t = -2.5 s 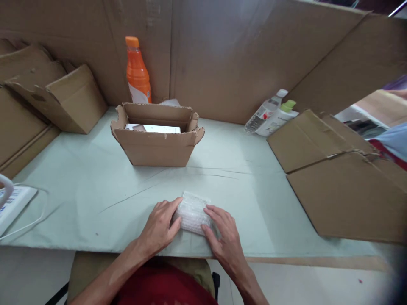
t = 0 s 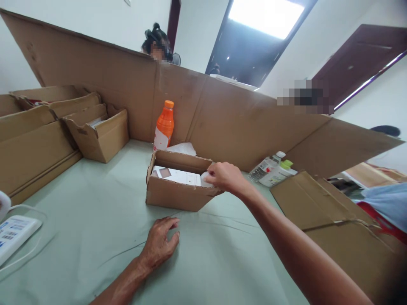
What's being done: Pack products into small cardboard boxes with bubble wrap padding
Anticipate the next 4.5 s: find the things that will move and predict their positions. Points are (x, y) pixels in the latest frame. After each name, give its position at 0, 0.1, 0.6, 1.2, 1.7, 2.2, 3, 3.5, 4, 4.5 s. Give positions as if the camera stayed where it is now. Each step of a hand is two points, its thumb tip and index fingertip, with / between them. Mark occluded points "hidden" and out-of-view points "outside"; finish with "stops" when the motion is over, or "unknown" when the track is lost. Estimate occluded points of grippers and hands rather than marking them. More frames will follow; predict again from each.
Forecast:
folded bubble wrap pad: (207, 179) (206, 181) (206, 182) (212, 189) (101, 144) (88, 136) hidden hidden hidden hidden
small cardboard box with white carton: (181, 185) (181, 185) (181, 185) (190, 195) (65, 171) stops
small cardboard box with white carton: (353, 258) (353, 258) (353, 258) (353, 258) (353, 258) (353, 258) (353, 258) (353, 258) (353, 258) outside
left hand: (174, 233)/(180, 223) (174, 232)/(179, 222) (150, 212)/(145, 196) (161, 240)/(149, 212) (78, 219)/(44, 208) (65, 198)/(35, 189) unknown
right hand: (211, 178)/(214, 182) (208, 181)/(212, 186) (230, 196)/(227, 191) (209, 205)/(210, 202) (110, 175)/(114, 154) (75, 196)/(88, 174) (166, 216)/(165, 202) (224, 239)/(223, 224) (356, 263)/(365, 246) (399, 290)/(400, 297)

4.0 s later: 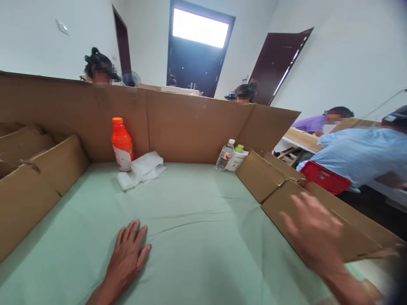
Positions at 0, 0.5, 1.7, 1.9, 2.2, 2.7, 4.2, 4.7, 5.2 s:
small cardboard box with white carton: (315, 222) (307, 233) (179, 195) (181, 192) stops
narrow bubble wrap strip: (129, 180) (129, 180) (129, 180) (129, 180) (129, 180) (120, 196) (123, 215) stops
wide bubble wrap sheet: (147, 164) (147, 164) (147, 164) (147, 164) (147, 164) (147, 164) (112, 183) (106, 242) (94, 245)
left hand: (146, 243)/(147, 228) outside/(176, 286) (150, 222)/(151, 200) (141, 210)/(142, 192) (129, 190)/(124, 178) (105, 201)/(109, 201) (106, 201)/(110, 197) (91, 261)/(101, 242) (128, 233)/(129, 209)
right hand: (284, 210)/(287, 195) (315, 219)/(317, 225) (206, 202)/(197, 200) unknown

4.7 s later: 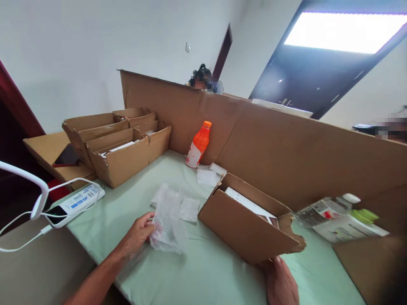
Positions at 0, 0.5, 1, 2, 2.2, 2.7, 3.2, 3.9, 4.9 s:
small cardboard box with white carton: (248, 220) (248, 220) (271, 233) (267, 231) stops
narrow bubble wrap strip: (186, 208) (186, 208) (186, 208) (166, 194) (168, 189) (204, 187) stops
wide bubble wrap sheet: (169, 220) (168, 218) (168, 218) (190, 229) (188, 235) (205, 253) (185, 253) (175, 253) (175, 241)
left hand: (159, 228)/(164, 217) (191, 228)/(199, 208) (224, 234)/(220, 207) (160, 197)/(162, 190) (163, 188)/(167, 184) (206, 178)/(209, 165) (161, 248)/(165, 240) (160, 251)/(167, 231) (161, 254)/(167, 236)
right hand: (273, 254)/(263, 249) (269, 257)/(265, 250) (276, 267)/(275, 264) (209, 256)/(210, 259) (207, 261)/(206, 266) (221, 277)/(215, 272) (195, 285)/(195, 261) outside/(175, 284) (182, 291)/(175, 271)

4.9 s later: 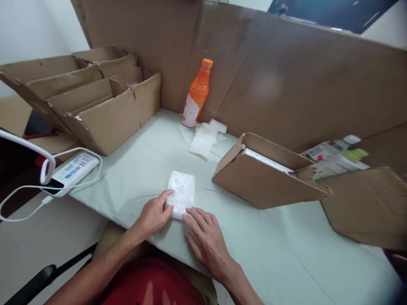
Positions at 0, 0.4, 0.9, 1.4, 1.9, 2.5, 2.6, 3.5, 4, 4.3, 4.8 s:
wide bubble wrap sheet: (181, 195) (179, 194) (177, 210) (175, 200) (175, 208) (208, 217) (232, 212) (255, 151) (249, 150) (240, 152) (243, 154)
left hand: (169, 205)/(173, 192) (170, 210)/(172, 185) (168, 213)/(175, 201) (167, 199)/(167, 187) (171, 203)/(163, 186) (198, 206)/(191, 185) (202, 196)/(199, 179) (200, 183)/(204, 177) stops
right hand: (191, 228)/(184, 216) (188, 214)/(180, 208) (185, 209)/(181, 211) (183, 213)/(177, 202) (185, 222)/(183, 209) (217, 217)/(213, 208) (244, 212)/(238, 205) (250, 146)/(247, 149) (242, 146)/(240, 148) (242, 147)/(237, 147) (241, 150)/(238, 151)

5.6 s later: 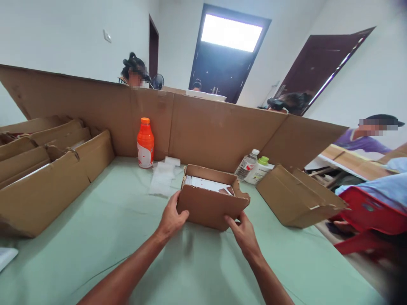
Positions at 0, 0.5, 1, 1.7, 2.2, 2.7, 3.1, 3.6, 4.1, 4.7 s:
small cardboard box with white carton: (211, 200) (154, 223) (105, 176) (108, 156) stops
small cardboard box with purple-white packs: (298, 197) (298, 197) (298, 197) (298, 197) (298, 197) (298, 197) (289, 207) (200, 238) (204, 238) (159, 210)
wide bubble wrap sheet: (189, 180) (122, 230) hidden hidden hidden hidden hidden hidden hidden hidden
left hand: (184, 211)/(182, 192) (117, 291)/(106, 257) (111, 216)/(99, 200) (118, 188)/(120, 182) (120, 217)/(123, 211) (138, 249)/(140, 235) (145, 248)/(149, 235) (135, 264)/(136, 241) (161, 251)/(161, 225) (132, 233)/(127, 221)
right hand: (229, 216)/(230, 211) (181, 224)/(179, 214) (116, 217)/(122, 192) (120, 183)/(122, 175) (131, 238)/(133, 222) (292, 196)/(294, 186) (278, 197)/(277, 203) (232, 269)/(220, 274) (243, 256)/(233, 247) (197, 198)/(191, 201)

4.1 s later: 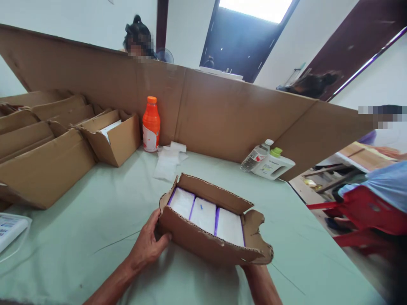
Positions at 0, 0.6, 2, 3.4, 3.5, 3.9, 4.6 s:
small cardboard box with purple-white packs: (211, 224) (167, 196) (162, 194) (178, 175) stops
narrow bubble wrap strip: (166, 166) (166, 166) (166, 166) (178, 240) (177, 241) (176, 240) (183, 244)
left hand: (167, 231)/(166, 208) (138, 213)/(133, 201) (141, 215)/(132, 207) (133, 236)/(136, 219) (139, 243)/(148, 228) (145, 250)/(156, 238) (146, 239)/(143, 222)
right hand: (248, 242)/(238, 233) (205, 184)/(197, 187) (212, 227)/(213, 207) (160, 262)/(153, 247) (162, 253)/(155, 242) (203, 245)/(199, 236) (212, 243)/(214, 227)

